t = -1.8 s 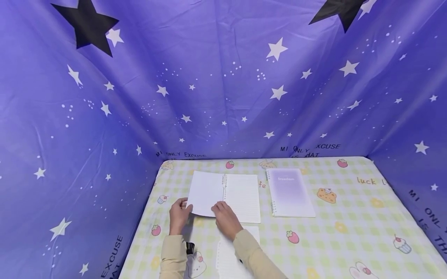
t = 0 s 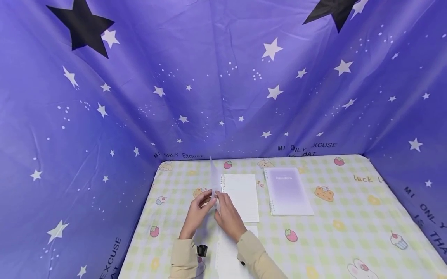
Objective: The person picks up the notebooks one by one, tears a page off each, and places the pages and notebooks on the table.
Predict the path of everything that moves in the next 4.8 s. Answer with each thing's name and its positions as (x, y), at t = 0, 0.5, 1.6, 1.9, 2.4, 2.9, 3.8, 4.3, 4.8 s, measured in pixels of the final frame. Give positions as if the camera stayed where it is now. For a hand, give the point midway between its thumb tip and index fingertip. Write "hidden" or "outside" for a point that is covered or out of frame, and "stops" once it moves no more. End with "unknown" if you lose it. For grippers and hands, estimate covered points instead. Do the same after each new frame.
left hand: (219, 194) (224, 200) (237, 211) (237, 213) (238, 213) (237, 213) (247, 210) (265, 206) (277, 210)
right hand: (221, 202) (228, 198) (253, 200) (256, 205) (257, 208) (256, 209) (262, 204) (282, 202) (304, 202)

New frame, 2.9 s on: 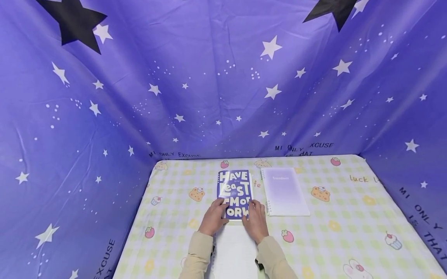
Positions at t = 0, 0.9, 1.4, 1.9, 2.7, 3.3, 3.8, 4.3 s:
left hand: (234, 214) (244, 210) (262, 207) (274, 211) (282, 213) (282, 213) (283, 213) (283, 209)
right hand: (253, 210) (259, 205) (279, 202) (301, 202) (312, 208) (311, 208) (312, 205) (311, 198)

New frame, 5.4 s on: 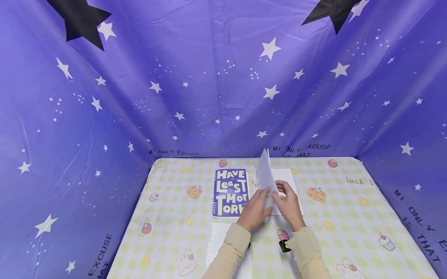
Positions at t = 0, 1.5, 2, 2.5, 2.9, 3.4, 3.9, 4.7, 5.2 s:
lavender spiral notebook: (274, 187) (262, 190) (261, 190) stops
left hand: (277, 197) (239, 188) (233, 196) (236, 200) (242, 202) (263, 205) (270, 210) stops
right hand: (280, 187) (253, 207) (255, 210) (257, 210) (263, 200) (269, 190) (275, 182) (273, 177) (274, 176)

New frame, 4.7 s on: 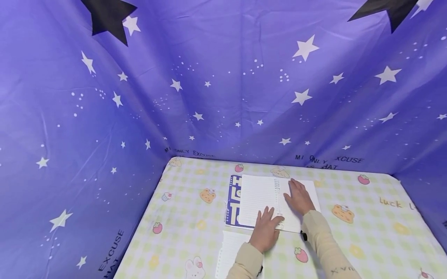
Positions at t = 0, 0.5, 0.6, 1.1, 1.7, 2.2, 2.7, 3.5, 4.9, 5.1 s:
white notebook page: (299, 205) (299, 205) (299, 205) (299, 205) (296, 205) (300, 207) (299, 204) (299, 203) (296, 211) (296, 214)
right hand: (294, 188) (295, 187) (295, 186) (295, 186) (306, 186) (311, 193) (303, 200) (296, 209) (294, 222) (296, 227)

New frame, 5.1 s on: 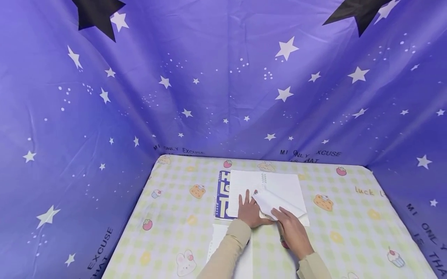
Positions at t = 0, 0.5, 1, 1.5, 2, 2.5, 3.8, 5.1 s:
white notebook page: (281, 204) (281, 210) (284, 218) (285, 221) (283, 228) (287, 232) (288, 243) (288, 252)
left hand: (272, 212) (273, 210) (273, 211) (271, 210) (270, 207) (272, 208) (275, 205) (275, 242)
right hand: (282, 217) (294, 222) (307, 231) (308, 237) (303, 243) (316, 244) (322, 233) (312, 227)

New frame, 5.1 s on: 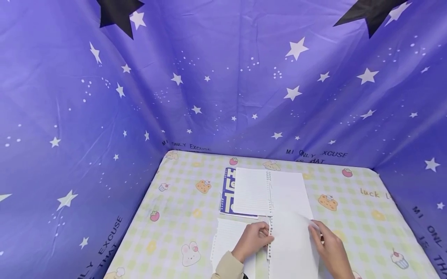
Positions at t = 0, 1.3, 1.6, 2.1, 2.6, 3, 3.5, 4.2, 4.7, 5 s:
left hand: (279, 238) (277, 244) (275, 243) (271, 234) (255, 212) (248, 206) (243, 203) (243, 203) (242, 201) (242, 200)
right hand: (316, 225) (309, 233) (310, 233) (306, 224) (287, 214) (275, 210) (269, 208) stops

